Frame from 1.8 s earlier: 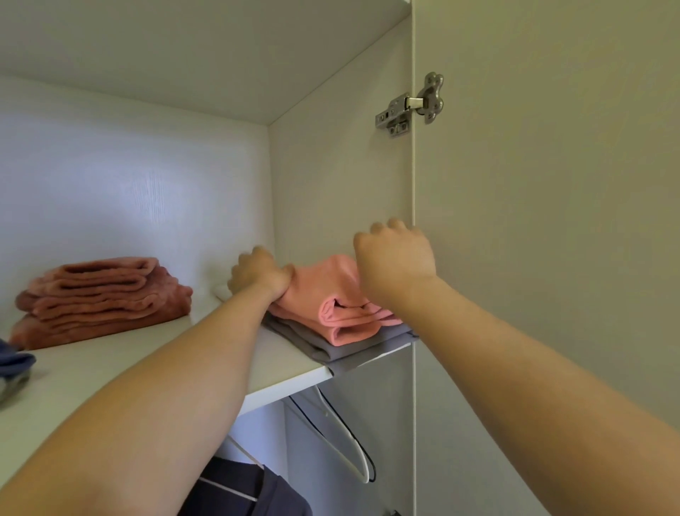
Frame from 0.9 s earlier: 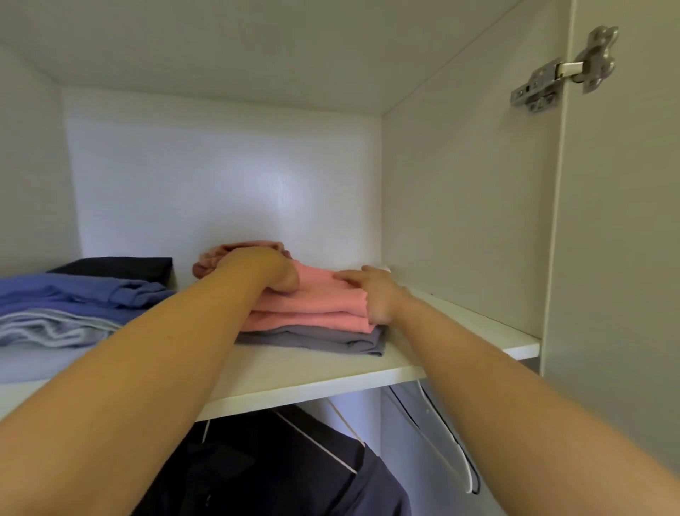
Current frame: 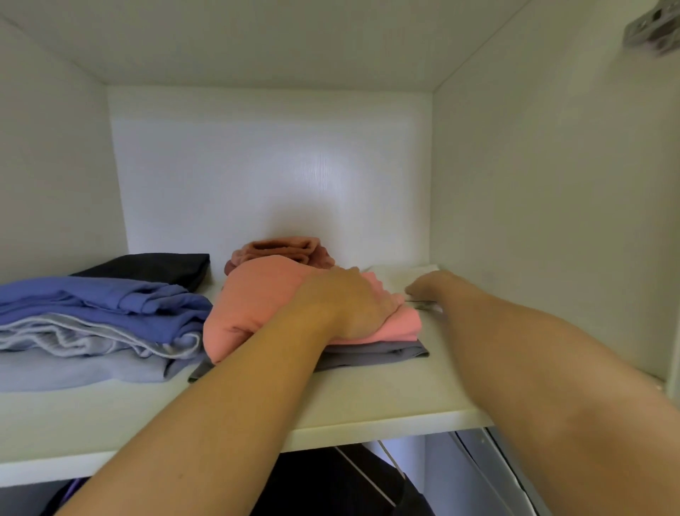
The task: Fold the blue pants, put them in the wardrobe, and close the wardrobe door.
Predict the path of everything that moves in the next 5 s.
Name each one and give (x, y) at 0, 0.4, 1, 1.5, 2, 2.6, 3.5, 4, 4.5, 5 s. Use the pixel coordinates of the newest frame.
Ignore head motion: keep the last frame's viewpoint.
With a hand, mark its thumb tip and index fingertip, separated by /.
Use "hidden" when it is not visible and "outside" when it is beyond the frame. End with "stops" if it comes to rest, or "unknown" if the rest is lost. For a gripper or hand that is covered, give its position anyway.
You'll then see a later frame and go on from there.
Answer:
folded pink garment: (292, 298) (292, 299) (306, 338) stops
folded white garment: (393, 280) (392, 281) (406, 231) (357, 117) (323, 220) (326, 260) (315, 288) (311, 287) (304, 297) (304, 297)
dark purple top on hanger: (361, 486) (361, 486) (361, 486) (361, 486) (361, 486) (361, 486) (361, 486) (361, 486) outside outside
left hand: (401, 290)/(374, 291) (402, 293)/(369, 314) (393, 276)/(380, 284) (355, 216)/(321, 201) (193, 216)/(210, 195) (201, 278)/(230, 237) (293, 266)/(272, 259) (276, 268)/(274, 252) outside/(220, 469) outside/(273, 489)
right hand: (408, 288)/(420, 296) (414, 282)/(412, 277) (422, 175)/(436, 159) (406, 60)/(397, 41) (396, 216)/(401, 209) (395, 252)/(388, 219) (324, 261)/(337, 263) (348, 274)/(357, 299) (386, 509)/(394, 486) outside

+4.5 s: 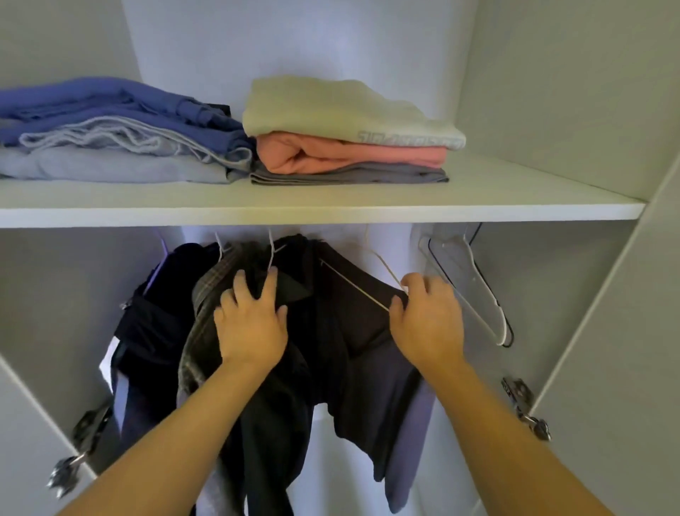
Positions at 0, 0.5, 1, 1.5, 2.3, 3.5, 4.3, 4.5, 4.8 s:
dark purple top on hanger: (377, 367) (375, 372) (417, 374) (445, 386) (409, 346) stops
dark green shirt on hanger: (278, 388) (303, 396) (359, 392) (381, 385) (307, 371) hidden hidden hidden hidden
gray plaid shirt on hanger: (207, 340) (207, 340) (207, 340) (207, 340) (262, 371) (185, 475) stops
black garment on purple hanger: (149, 351) (149, 351) (149, 351) (149, 351) (149, 351) (139, 438) outside outside hidden
white wardrobe door: (27, 457) (27, 457) (27, 457) (27, 457) (27, 457) (27, 457) hidden outside outside
left hand: (284, 308)/(267, 270) (299, 353)/(306, 292) (363, 349)/(364, 289) (363, 312)/(340, 277) (271, 348)/(270, 301) outside unknown
right hand: (397, 297)/(404, 286) (405, 345)/(401, 326) (458, 342)/(451, 332) (449, 344)/(455, 319) (329, 336)/(322, 295) (120, 361)/(153, 374) outside outside (161, 464)/outside

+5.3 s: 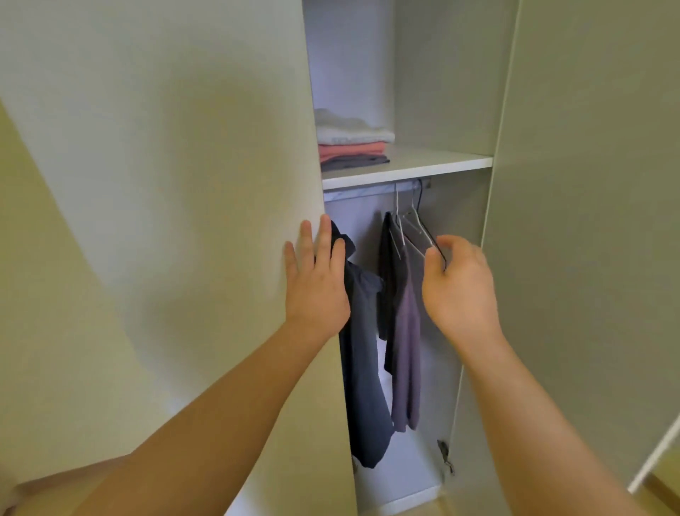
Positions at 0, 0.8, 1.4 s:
white wardrobe door: (202, 245) (288, 241) (215, 223)
white wardrobe door: (584, 255) (614, 230) (468, 201)
left hand: (338, 286)/(335, 239) (544, 270)/(553, 241) (331, 266)/(327, 233)
right hand: (436, 248)/(441, 236) outside (377, 264)/(361, 223)

